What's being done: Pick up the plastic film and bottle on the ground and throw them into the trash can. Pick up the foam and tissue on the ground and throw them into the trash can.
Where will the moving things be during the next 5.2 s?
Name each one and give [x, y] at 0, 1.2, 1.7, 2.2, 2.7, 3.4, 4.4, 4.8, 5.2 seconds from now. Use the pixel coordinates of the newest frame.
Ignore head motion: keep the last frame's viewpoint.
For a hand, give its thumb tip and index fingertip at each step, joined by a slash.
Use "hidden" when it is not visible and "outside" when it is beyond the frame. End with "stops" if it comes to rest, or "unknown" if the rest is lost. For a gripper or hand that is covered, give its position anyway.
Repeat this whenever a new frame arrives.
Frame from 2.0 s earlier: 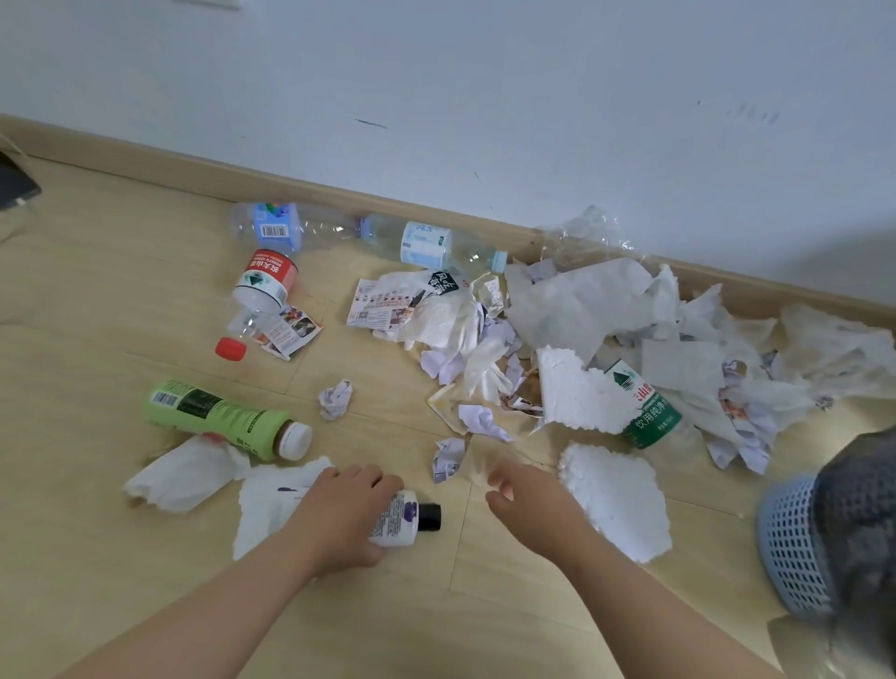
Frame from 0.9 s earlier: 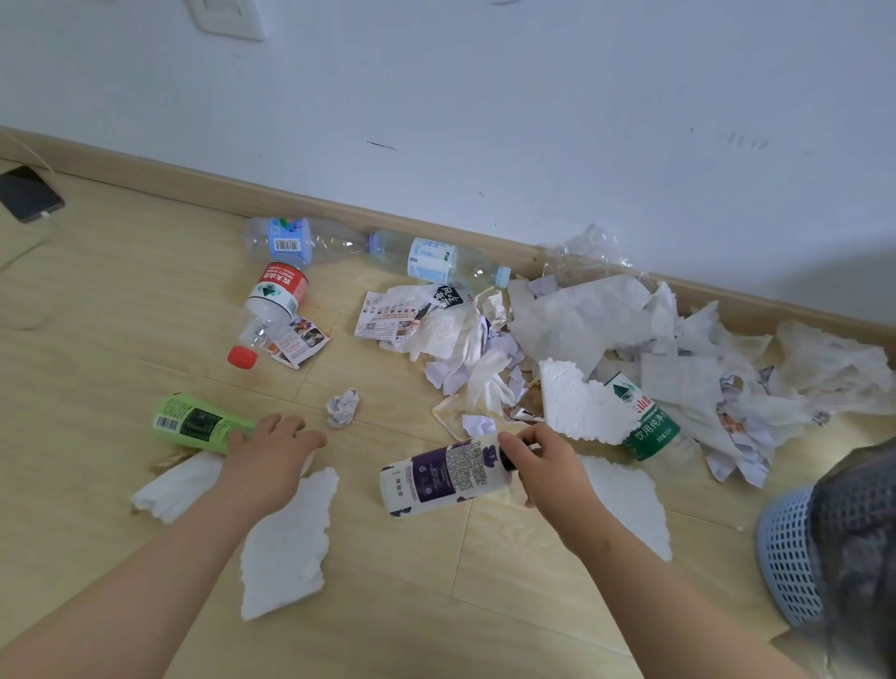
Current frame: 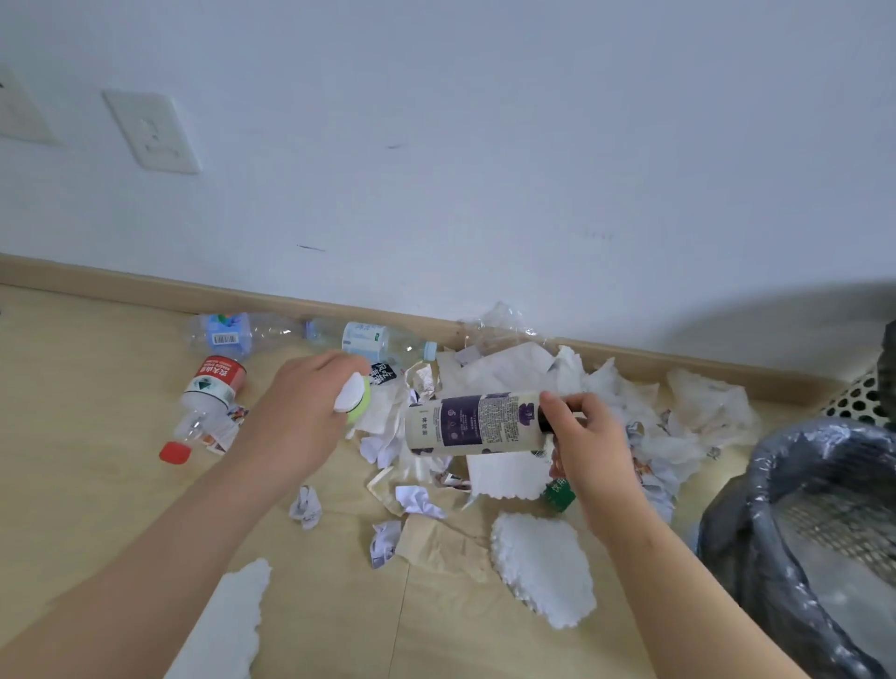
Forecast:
white and purple bottle with black cap: [476, 423] outside hidden hidden hidden hidden hidden hidden hidden
green bottle with white cap: [353, 398] outside outside hidden hidden hidden hidden hidden hidden
rectangular white foam piece: [224, 630] [224, 630] [224, 630] [224, 630] [224, 630] [224, 630] [251, 624] [316, 545] [405, 514]
left hand: [327, 407]/[367, 365] outside outside outside [650, 371]/[677, 362] [289, 540]/[302, 520] [264, 580]/[258, 570] [348, 504]/[350, 500] [424, 483]/[425, 481]
right hand: [545, 390]/[543, 410] outside outside outside [709, 378]/[702, 381] [368, 537]/[363, 536] [308, 597]/[327, 571] [412, 541]/[403, 541] [488, 538]/[479, 534]

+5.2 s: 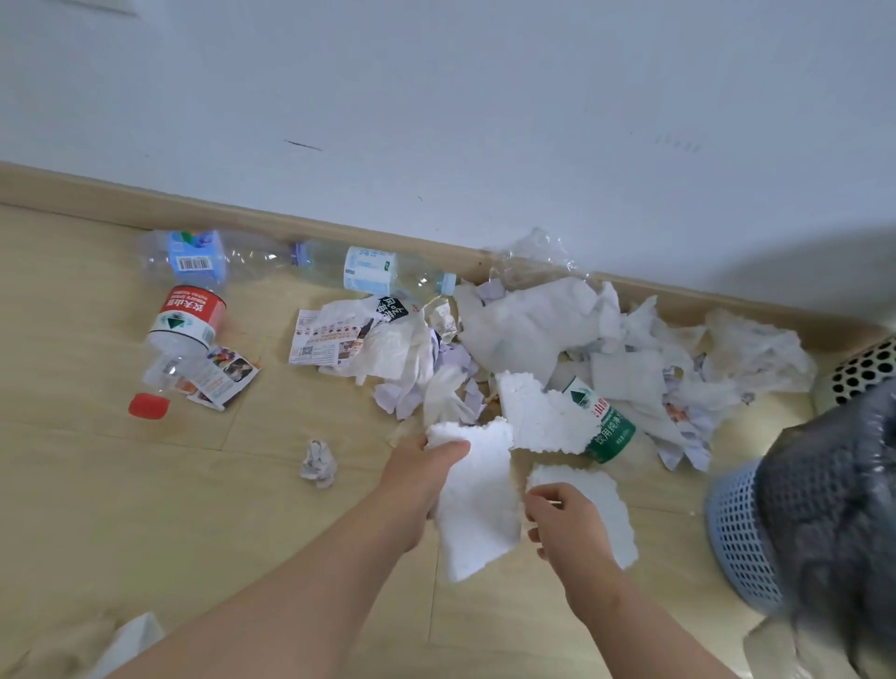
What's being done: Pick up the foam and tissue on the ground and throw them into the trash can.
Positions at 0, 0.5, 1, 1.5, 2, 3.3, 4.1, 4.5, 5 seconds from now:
rectangular white foam piece: [475, 497] [547, 530] [588, 511] [758, 388] outside outside outside outside hidden
oval white foam piece: [594, 512] [597, 524] [637, 510] [852, 382] outside outside outside outside hidden
notched white foam piece: [542, 416] [542, 416] [611, 438] [555, 495] stops
left hand: [463, 444]/[462, 440] [534, 472]/[519, 478] [558, 461]/[553, 465] [679, 324]/[691, 334] outside/[874, 305] [881, 467]/outside [753, 409]/[767, 396] [547, 425]/[549, 413] [370, 669]/[382, 641]
right hand: [533, 500]/[522, 495] [608, 521]/[622, 503] [632, 495]/[625, 494] [838, 362]/[828, 366] outside outside outside [617, 444]/[600, 429] [485, 577]/[469, 547]

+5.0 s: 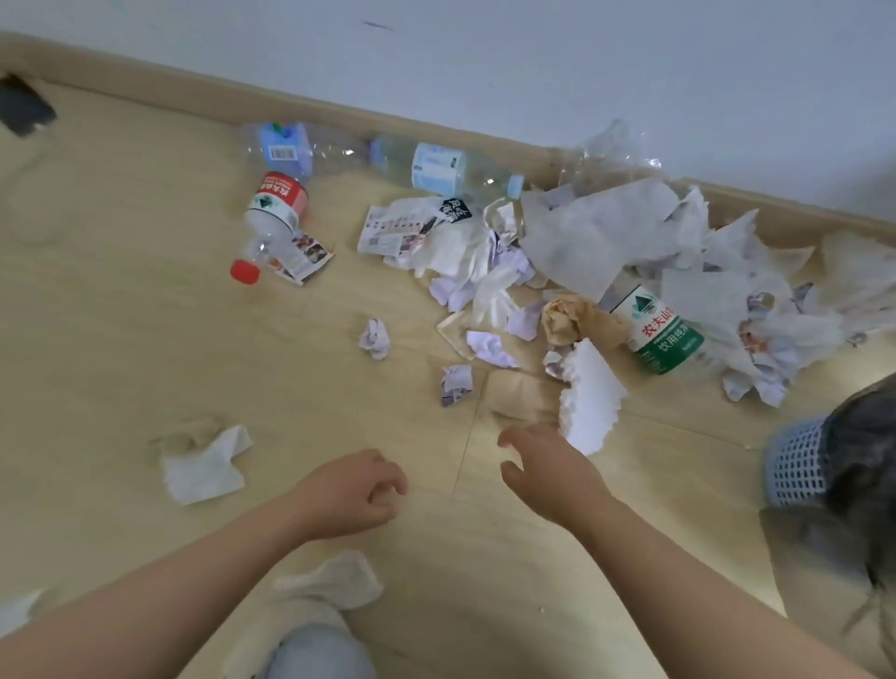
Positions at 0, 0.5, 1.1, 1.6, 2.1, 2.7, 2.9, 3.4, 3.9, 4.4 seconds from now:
small white tissue: [336, 581] [351, 573] [253, 524] [68, 673] outside hidden hidden hidden hidden hidden
thin white tissue: [17, 612] [17, 612] [17, 612] [17, 612] outside [157, 407] [272, 360] [374, 416] [363, 462] [382, 460]
folded white tissue: [206, 468] [206, 468] [206, 468] [206, 468] [206, 468] [206, 468] [206, 468] [206, 468] [211, 464] [294, 542]
left hand: [395, 504]/[409, 488] [342, 587]/[338, 569] [237, 499]/[252, 500] [42, 629]/[60, 629] [25, 639]/outside [136, 430]/[144, 436] [253, 374]/[247, 382] [327, 407]/[331, 376] [217, 482]/[216, 425] [322, 451]/[301, 460]
right hand: [503, 453]/[494, 430] [431, 477]/[424, 454] [347, 480]/[345, 462] [215, 530]/[216, 506] [212, 529]/[217, 503] [217, 449]/[222, 441] [293, 371]/[295, 365] [424, 399]/[406, 376] [388, 433]/[362, 423] [416, 439]/[390, 426]

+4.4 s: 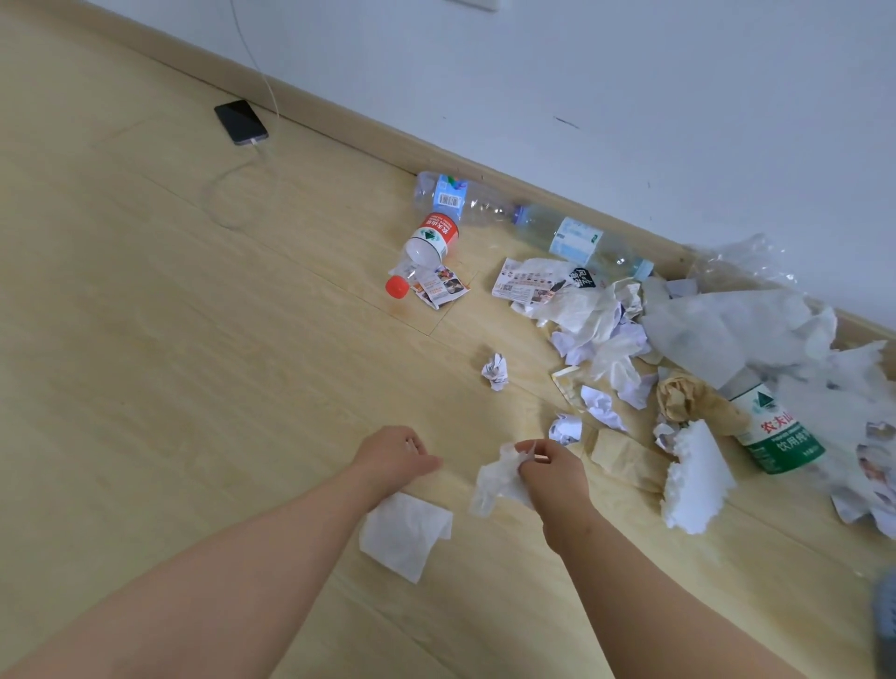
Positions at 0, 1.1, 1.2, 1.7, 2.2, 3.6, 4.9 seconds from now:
thin white tissue: [500, 480] [534, 429] [544, 424] [813, 393] outside outside outside
folded white tissue: [406, 533] [494, 437] [510, 436] [796, 403] outside outside hidden
left hand: [440, 457]/[424, 460] [501, 384]/[499, 408] [519, 377]/[515, 399] [794, 327]/[801, 349] outside outside [579, 417]/[583, 390]
right hand: [533, 470]/[512, 450] [550, 411]/[552, 405] [556, 406]/[553, 397] [813, 400]/[811, 383] outside outside [683, 471]/[708, 440]

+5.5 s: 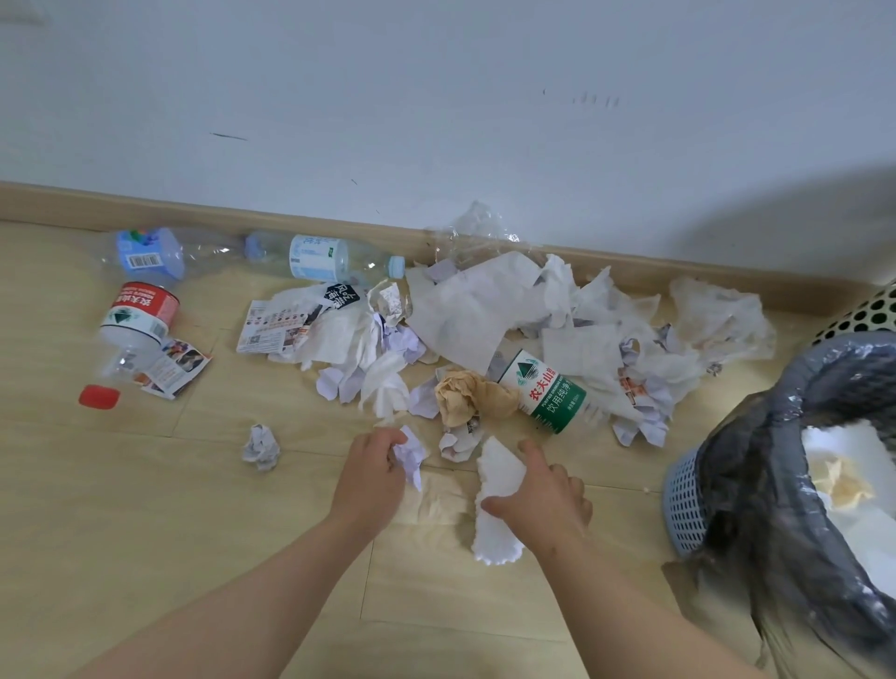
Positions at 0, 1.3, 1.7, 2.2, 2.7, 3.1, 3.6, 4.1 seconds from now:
notched white foam piece: [498, 501] [545, 415] [550, 410] [555, 392] [549, 401] [554, 399] [581, 340] [575, 356]
pointed white foam piece: hidden hidden [497, 293] [497, 293] [497, 293] [496, 294] [546, 269] [553, 302]
clear crinkled plastic film: [476, 234] [476, 234] [476, 234] [476, 234] [476, 234] [473, 244] [490, 236] [472, 308]
large white tissue sheet: [473, 305] [481, 293] [455, 337] [439, 326] [412, 315] [412, 315] [412, 315] hidden
left hand: [385, 459]/[407, 442] [516, 374]/[509, 322] [447, 389]/[448, 364] [517, 328]/[526, 323] [475, 344]/[490, 299] [469, 306]/[482, 296] [502, 303]/[503, 308] [480, 327]/[482, 330]
right hand: [488, 493]/[521, 441] [557, 413]/[567, 410] [571, 401]/[579, 403] [580, 378]/[583, 380] [573, 388]/[576, 388] [578, 388]/[581, 387] [610, 335]/[611, 339] [600, 348]/[605, 357]

